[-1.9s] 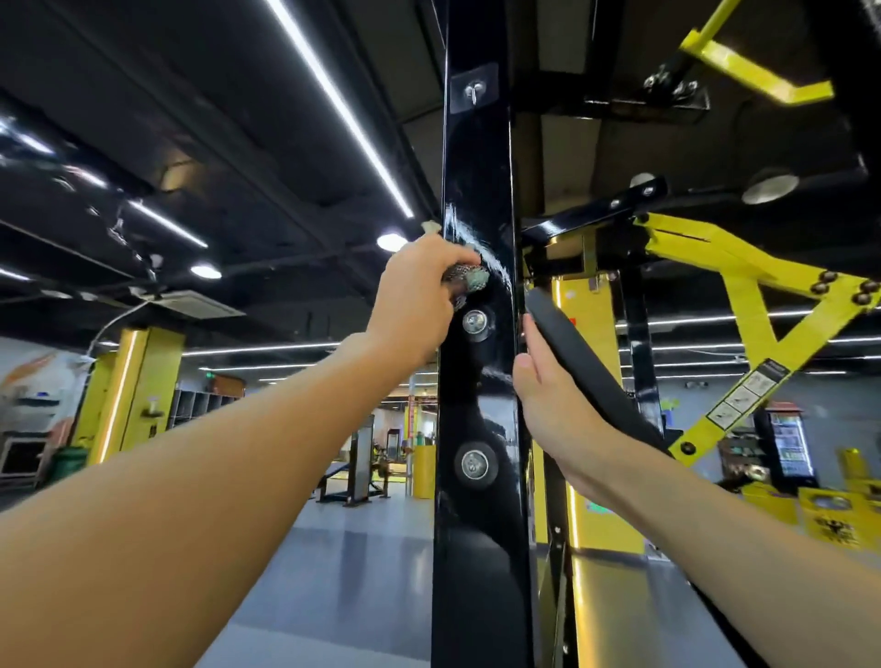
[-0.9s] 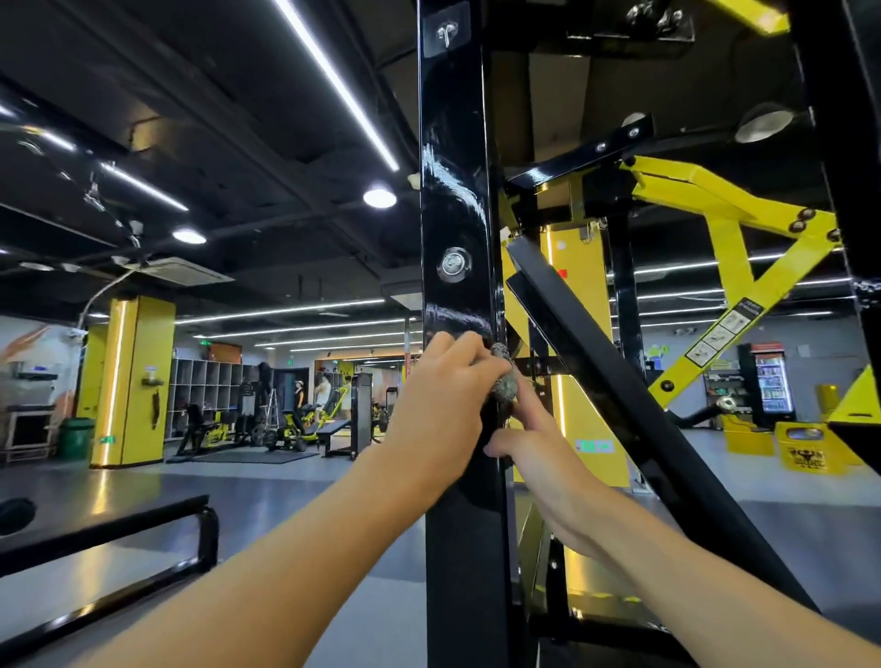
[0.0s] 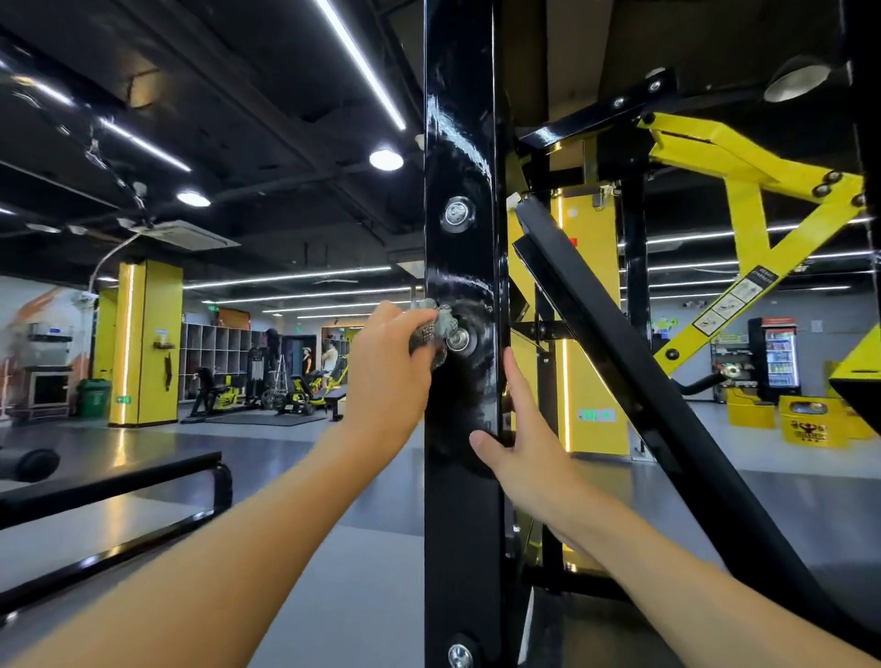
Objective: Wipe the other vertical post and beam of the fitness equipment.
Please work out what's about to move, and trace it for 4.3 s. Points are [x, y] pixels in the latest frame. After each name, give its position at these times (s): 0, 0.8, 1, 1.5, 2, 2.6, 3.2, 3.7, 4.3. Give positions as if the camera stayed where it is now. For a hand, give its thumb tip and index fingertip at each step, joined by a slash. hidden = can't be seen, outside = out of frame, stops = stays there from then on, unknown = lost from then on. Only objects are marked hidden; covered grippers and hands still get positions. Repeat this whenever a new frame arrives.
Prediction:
gray-green scouring cloth: [436, 329] [497, 441] [477, 444] [456, 465] [498, 550] [507, 630] [451, 585] outside outside
left hand: [429, 338]/[438, 310] [472, 454]/[491, 421] [461, 465]/[475, 430] [446, 479]/[452, 444] [481, 572]/[493, 534] outside/[504, 625] [416, 607]/[439, 566] outside outside
right hand: [469, 432]/[508, 340] [495, 458]/[505, 383] [501, 460]/[507, 388] [498, 469]/[508, 399] [502, 517]/[494, 478] [502, 550]/[498, 516] [504, 586]/[504, 547] [505, 609]/[515, 557] outside/[515, 630]

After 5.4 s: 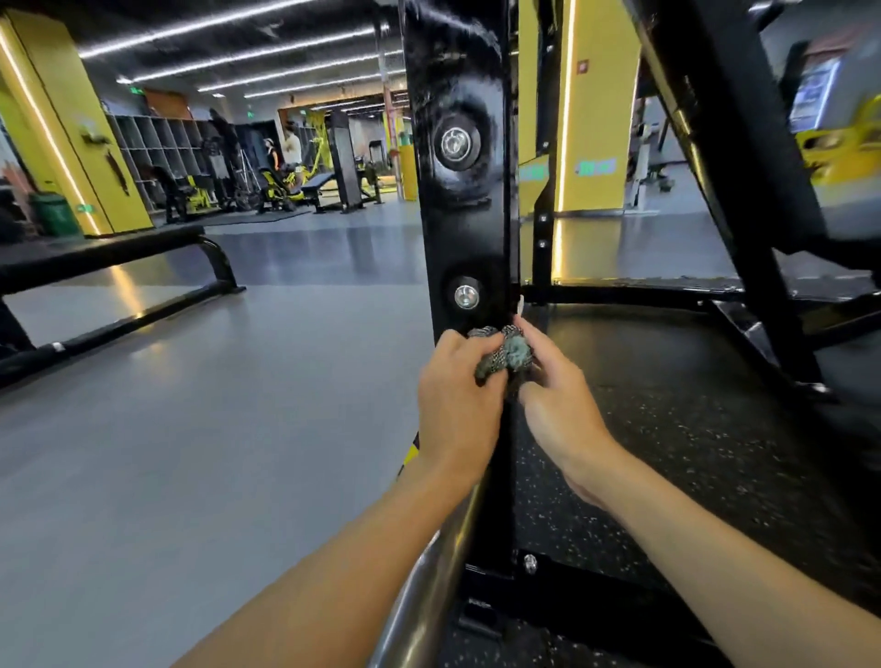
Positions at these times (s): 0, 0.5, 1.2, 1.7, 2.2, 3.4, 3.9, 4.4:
gray-green scouring cloth: [504, 354] [451, 387] [458, 477] [513, 532] [451, 628] [471, 546] [487, 538] [522, 576]
left hand: [490, 369]/[497, 334] [438, 399]/[441, 376] [413, 453]/[442, 456] [425, 460]/[464, 476] [437, 477]/[466, 485] [471, 548]/[466, 540] [488, 539]/[478, 528] [532, 579]/[532, 574]
right hand: [528, 395]/[512, 318] [516, 400]/[514, 322] [457, 507]/[439, 492] [537, 517]/[515, 504] [443, 589]/[412, 586] [528, 587]/[515, 542] [550, 605]/[533, 546] [542, 562]/[536, 523]

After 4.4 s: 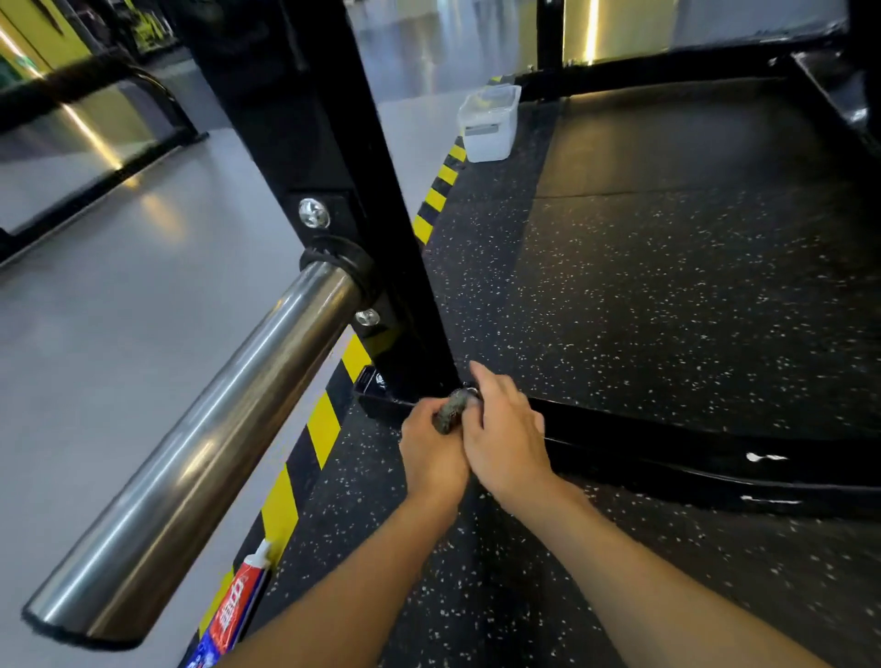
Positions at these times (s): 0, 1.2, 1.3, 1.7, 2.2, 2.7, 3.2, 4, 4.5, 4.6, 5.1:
gray-green scouring cloth: [453, 410] [518, 402] [520, 400] [536, 403] [560, 407] [610, 415] [611, 430] [670, 441] [748, 447] [699, 453] [758, 449]
left hand: [465, 413]/[464, 409] [490, 438]/[490, 376] [495, 447]/[490, 377] [498, 447]/[512, 386] [522, 449]/[542, 398] [537, 463]/[541, 402] [582, 466]/[595, 418] [649, 486]/[659, 437] [653, 482]/[653, 456] [652, 486]/[652, 460] [645, 501]/[656, 441]
right hand: [472, 396]/[472, 354] [536, 428]/[531, 397] [525, 431]/[525, 396] [529, 438]/[522, 400] [574, 442]/[562, 433] [614, 441]/[614, 424] [625, 484]/[616, 449] [671, 482]/[663, 446] [766, 476]/[753, 447] [712, 480]/[696, 448] [780, 466]/[766, 447]

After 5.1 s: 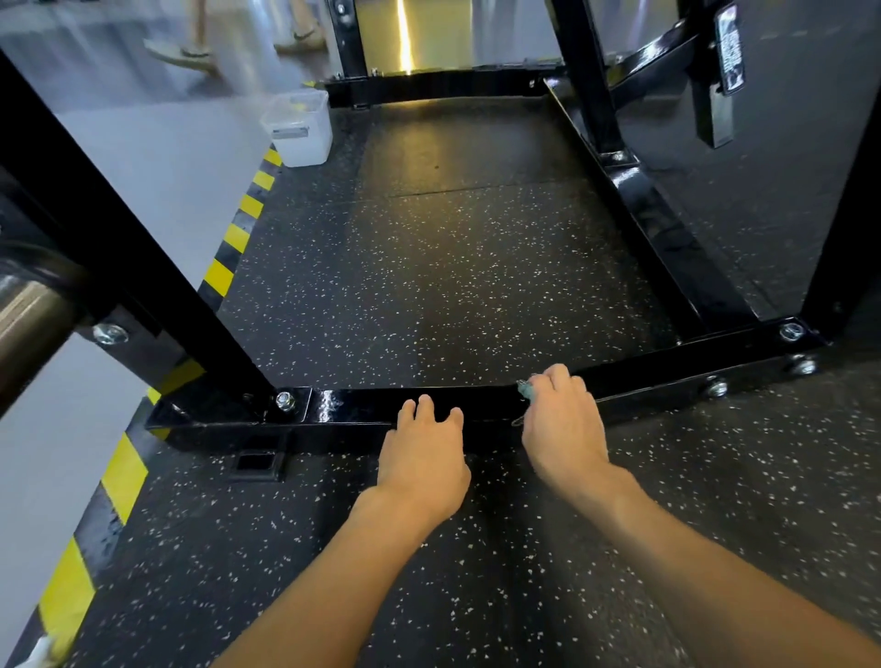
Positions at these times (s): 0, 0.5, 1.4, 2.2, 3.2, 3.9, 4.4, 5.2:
gray-green scouring cloth: [527, 391] [527, 423] [523, 399] [483, 403] [525, 396] [510, 390] [514, 379] [561, 372]
left hand: [446, 457]/[454, 403] [502, 398]/[525, 411] [494, 397]/[514, 393] [452, 417]/[470, 400] [456, 427]/[472, 395] [493, 375]/[518, 373] [452, 404]/[477, 374] [493, 425]/[506, 379]
right hand: [541, 401]/[533, 388] [524, 390]/[492, 399] [523, 405]/[516, 386] [499, 437]/[478, 406] [539, 410]/[519, 388] [516, 399]/[488, 367] [524, 392]/[508, 375] [576, 408]/[564, 386]

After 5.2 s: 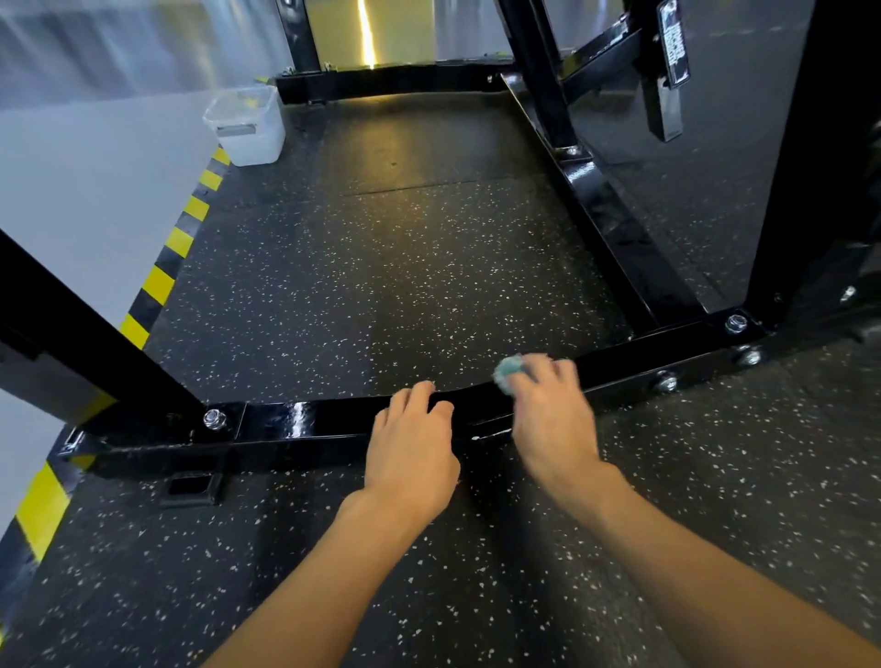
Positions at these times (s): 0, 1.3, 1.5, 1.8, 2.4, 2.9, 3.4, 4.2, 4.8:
gray-green scouring cloth: [511, 373] [624, 336] [606, 348] [634, 342] [707, 367] [697, 384] [687, 386] [632, 402] [625, 408]
left hand: [437, 434]/[452, 384] [564, 404]/[574, 379] [582, 400]/[582, 387] [612, 400]/[606, 387] [624, 399]/[623, 367] [621, 401]/[631, 355] [624, 403]/[632, 356] [567, 419]/[595, 361] [565, 416]/[595, 361]
right hand: [528, 411]/[515, 388] [630, 359]/[628, 356] [618, 375]/[613, 368] [643, 362]/[637, 357] [714, 379]/[710, 374] [708, 376]/[714, 371] [699, 384]/[705, 373] [624, 408]/[631, 401] [623, 415]/[625, 405]

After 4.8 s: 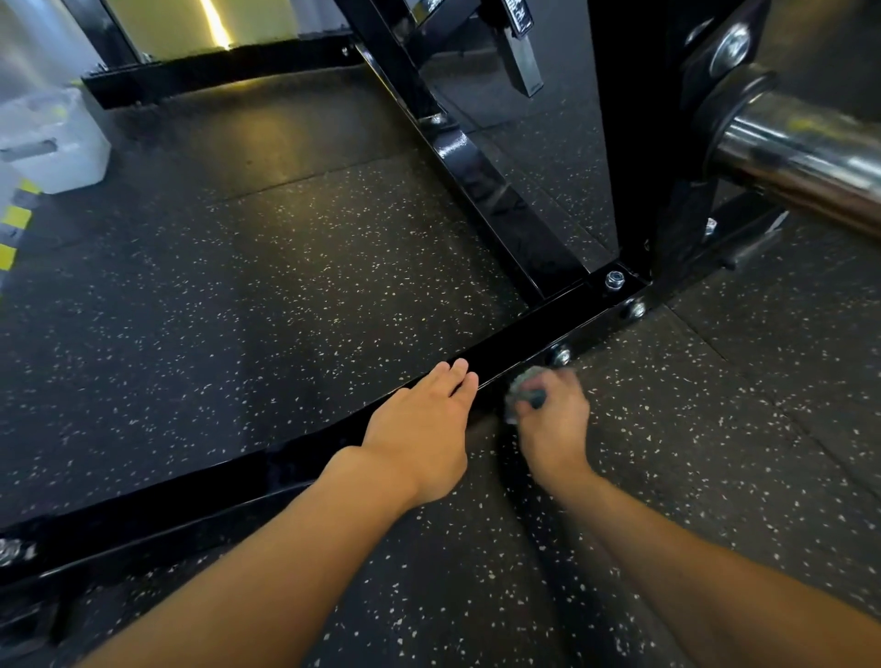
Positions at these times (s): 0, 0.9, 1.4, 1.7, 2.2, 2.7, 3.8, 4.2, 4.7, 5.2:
gray-green scouring cloth: [524, 394] [455, 418] [450, 481] [464, 413] [458, 431] [431, 447] [400, 465] [394, 466] [383, 480] [373, 486]
left hand: [454, 427]/[477, 356] [441, 436]/[470, 393] [455, 474]/[467, 462] [461, 407]/[467, 397] [459, 430]/[472, 418] [436, 452]/[449, 434] [414, 456]/[422, 453] [408, 462]/[416, 457] [389, 479]/[401, 473] [380, 482]/[388, 477]
right hand: [525, 402]/[523, 392] [444, 454]/[436, 447] [478, 486]/[440, 448] [463, 381]/[430, 358] [451, 389]/[428, 365] [430, 414]/[389, 385] [433, 413]/[385, 375] [426, 411]/[385, 373] [430, 414]/[385, 374] [397, 430]/[340, 399]

